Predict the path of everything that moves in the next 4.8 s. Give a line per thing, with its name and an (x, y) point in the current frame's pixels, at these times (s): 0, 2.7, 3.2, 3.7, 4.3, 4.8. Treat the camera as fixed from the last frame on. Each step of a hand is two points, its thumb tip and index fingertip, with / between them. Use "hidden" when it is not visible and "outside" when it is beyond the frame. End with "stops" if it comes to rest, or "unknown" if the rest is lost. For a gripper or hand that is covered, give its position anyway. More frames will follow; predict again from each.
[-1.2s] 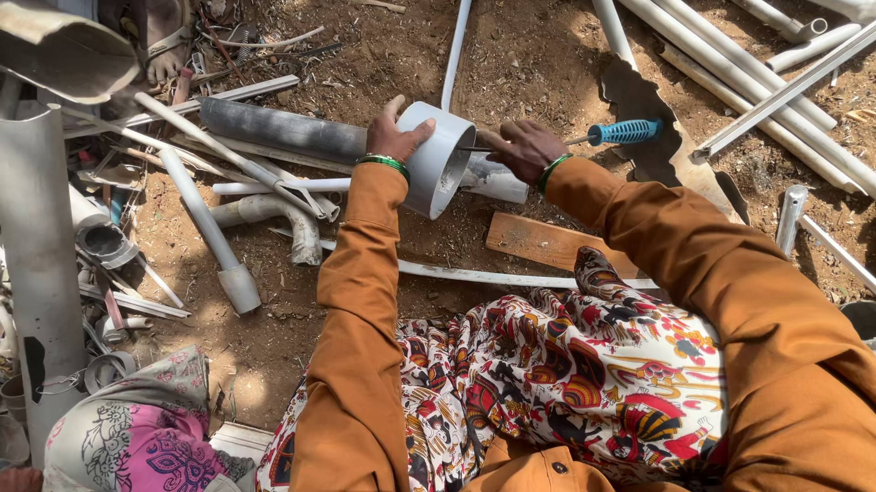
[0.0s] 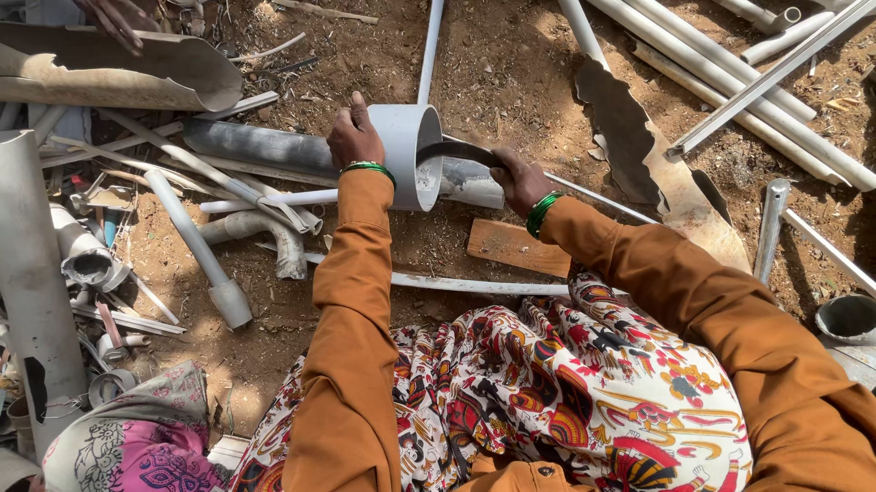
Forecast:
left hand: (356, 92)/(362, 121) (368, 108)/(368, 124) (369, 108)/(365, 120) stops
right hand: (497, 158)/(489, 158) (512, 181)/(510, 181) (505, 179)/(506, 180) (495, 177)/(494, 176) stops

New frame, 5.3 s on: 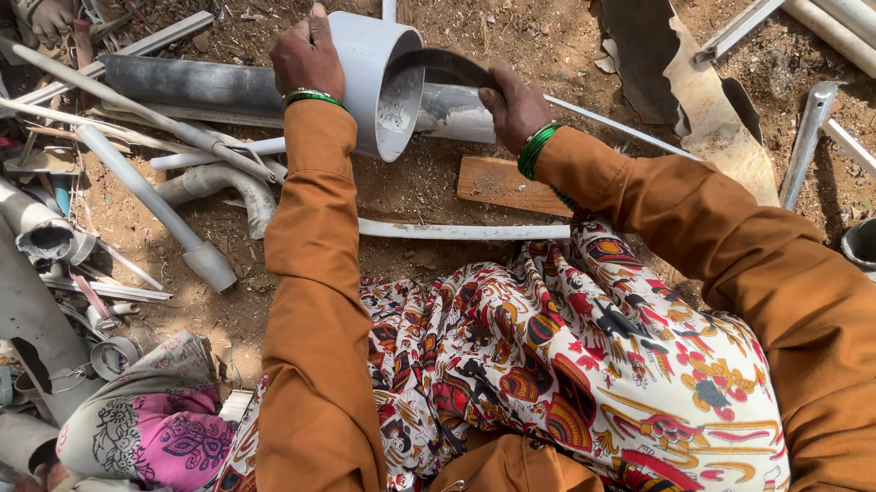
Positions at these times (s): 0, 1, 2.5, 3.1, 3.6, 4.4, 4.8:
wide light grey PVC pipe coupling: (375, 85) (380, 84) (392, 83) stops
sickle with blue handle: (493, 85) (476, 148) (493, 123) (491, 138) (498, 172) (498, 156) (502, 158)
left hand: (316, 8)/(328, 49) (320, 12)/(330, 45) (330, 12)/(341, 38) (333, 15)/(338, 32) (331, 13)/(343, 35) (335, 15)/(345, 38) (338, 18)/(349, 46)
right hand: (483, 91)/(485, 86) (471, 154)/(470, 146) (469, 126)/(475, 108) (448, 137)/(436, 122) (440, 170)/(434, 148) (436, 154)/(419, 134) (442, 162)/(433, 144)

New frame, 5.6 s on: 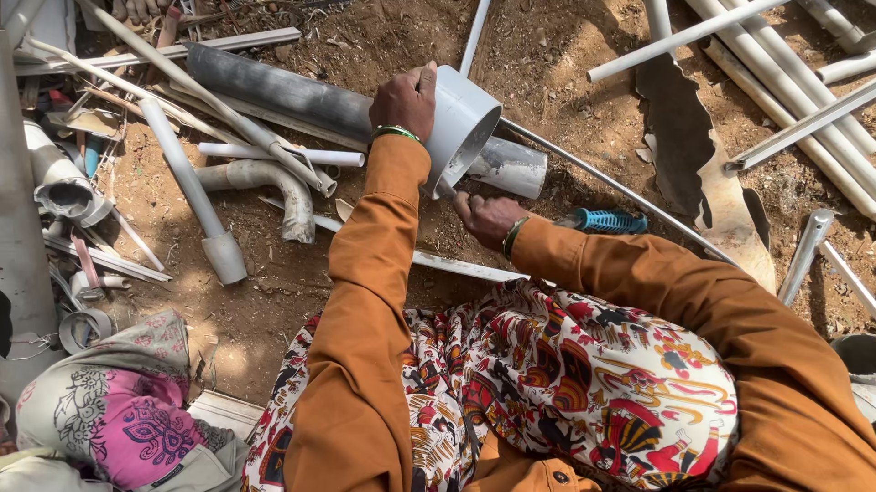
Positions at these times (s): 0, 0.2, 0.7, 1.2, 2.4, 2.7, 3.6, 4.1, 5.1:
wide light grey PVC pipe coupling: (458, 126) (459, 127) (466, 124) (469, 120) (476, 99) (476, 103) (478, 105) (481, 103) (480, 97)
sickle with blue handle: (520, 213) (505, 190) (538, 220) (543, 210) (545, 194) (554, 169) (546, 148) (566, 106) (542, 148)
left hand: (431, 64)/(428, 74) (435, 61)/(430, 76) (440, 55)/(439, 73) (441, 53)/(440, 75) (451, 41)/(450, 58) stops
right hand: (465, 198)/(463, 183) (466, 186)/(463, 172) (485, 201)/(487, 193) (497, 190)/(505, 189) (514, 182)/(506, 160) (520, 151)/(523, 142) (534, 142)/(502, 125) (565, 97)/(544, 76) (542, 137)/(500, 124)

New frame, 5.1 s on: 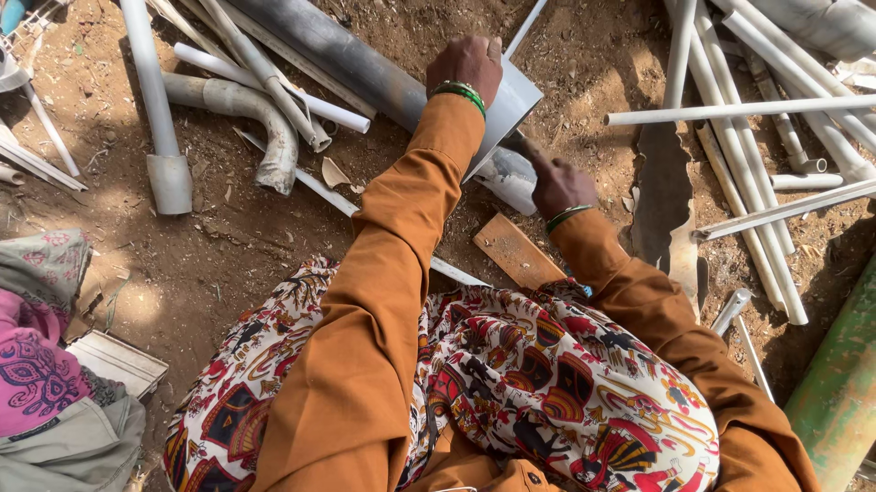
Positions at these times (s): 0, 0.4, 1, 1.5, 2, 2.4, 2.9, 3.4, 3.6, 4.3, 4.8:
sickle with blue handle: (547, 172) (551, 172) (562, 159) (557, 163) (555, 165) (569, 154) (531, 172) (504, 233) (516, 207) (510, 202) (498, 225)
left hand: (495, 37)/(485, 59) (495, 38)/(486, 61) (496, 37)/(484, 61) (496, 38)/(484, 58) (493, 38)/(485, 59) (496, 43)/(484, 59) (491, 38)/(479, 64) (487, 42)/(475, 67) stops
right hand: (551, 162)/(515, 137) (550, 162)/(529, 134) (567, 157)/(546, 134) (556, 157)/(542, 135) (554, 158)/(534, 135) (555, 142)/(547, 127) (524, 159)/(511, 146) (499, 217)/(484, 189) (506, 194)/(495, 165) (487, 194)/(485, 175) (482, 208)/(489, 208)

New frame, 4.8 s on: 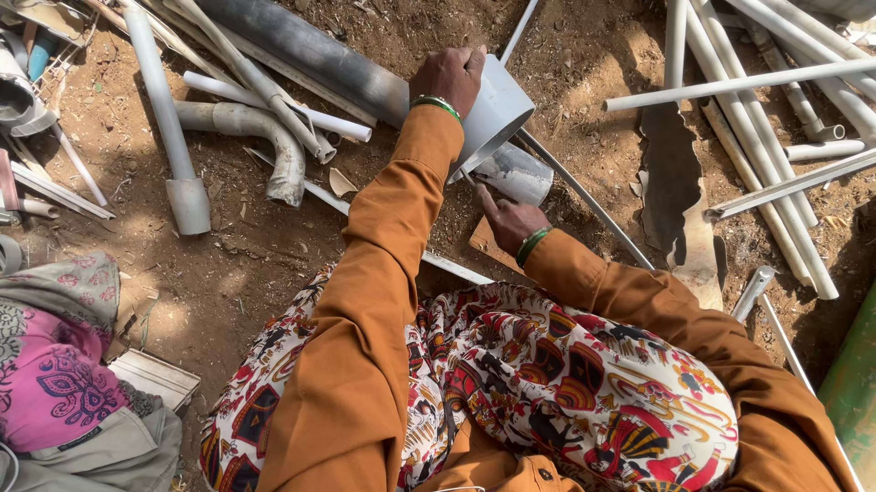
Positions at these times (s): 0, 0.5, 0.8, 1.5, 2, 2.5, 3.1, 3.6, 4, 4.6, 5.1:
sickle with blue handle: (509, 221) (517, 231) (525, 229) (536, 190) (526, 199) (522, 218) (521, 209) (524, 196) (522, 191) (520, 199) (512, 222)
right hand: (491, 206)/(500, 206) (506, 216)/(488, 193) (502, 216)/(489, 193) (509, 187)/(504, 156) (517, 191)/(503, 168) (499, 205)/(491, 188) (501, 190)/(505, 192) (502, 180)/(499, 173) (505, 182)/(500, 172) (496, 180)/(499, 181) (495, 207)/(483, 193)

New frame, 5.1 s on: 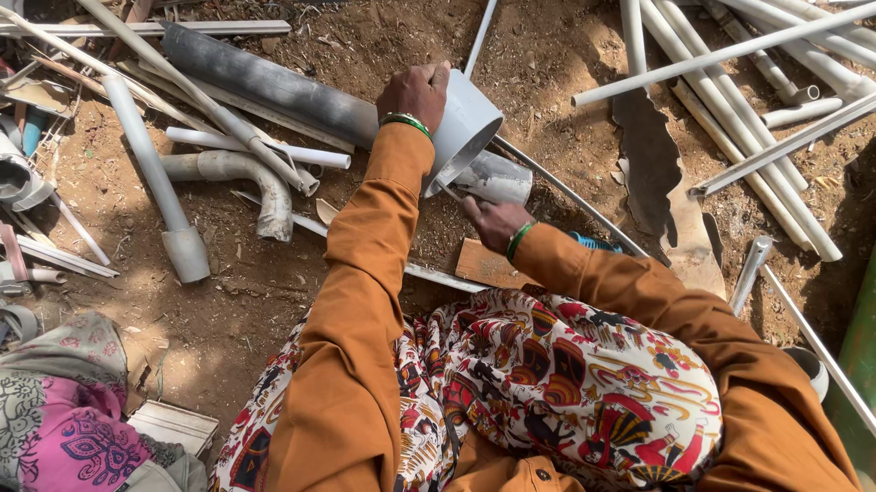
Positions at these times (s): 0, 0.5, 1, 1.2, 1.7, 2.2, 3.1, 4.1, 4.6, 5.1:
sickle with blue handle: (500, 220) (497, 226) (496, 230) (495, 173) (490, 177) (488, 188) (497, 166) (485, 189) (490, 212) (493, 236)
right hand: (481, 208)/(468, 195) (466, 203)/(465, 195) (467, 211)/(470, 210) (470, 159)/(465, 149) (459, 163)/(469, 168) (459, 167)/(468, 170) (467, 165)/(473, 157) (461, 177)/(463, 174) (472, 199)/(474, 194) (463, 220)/(473, 220)

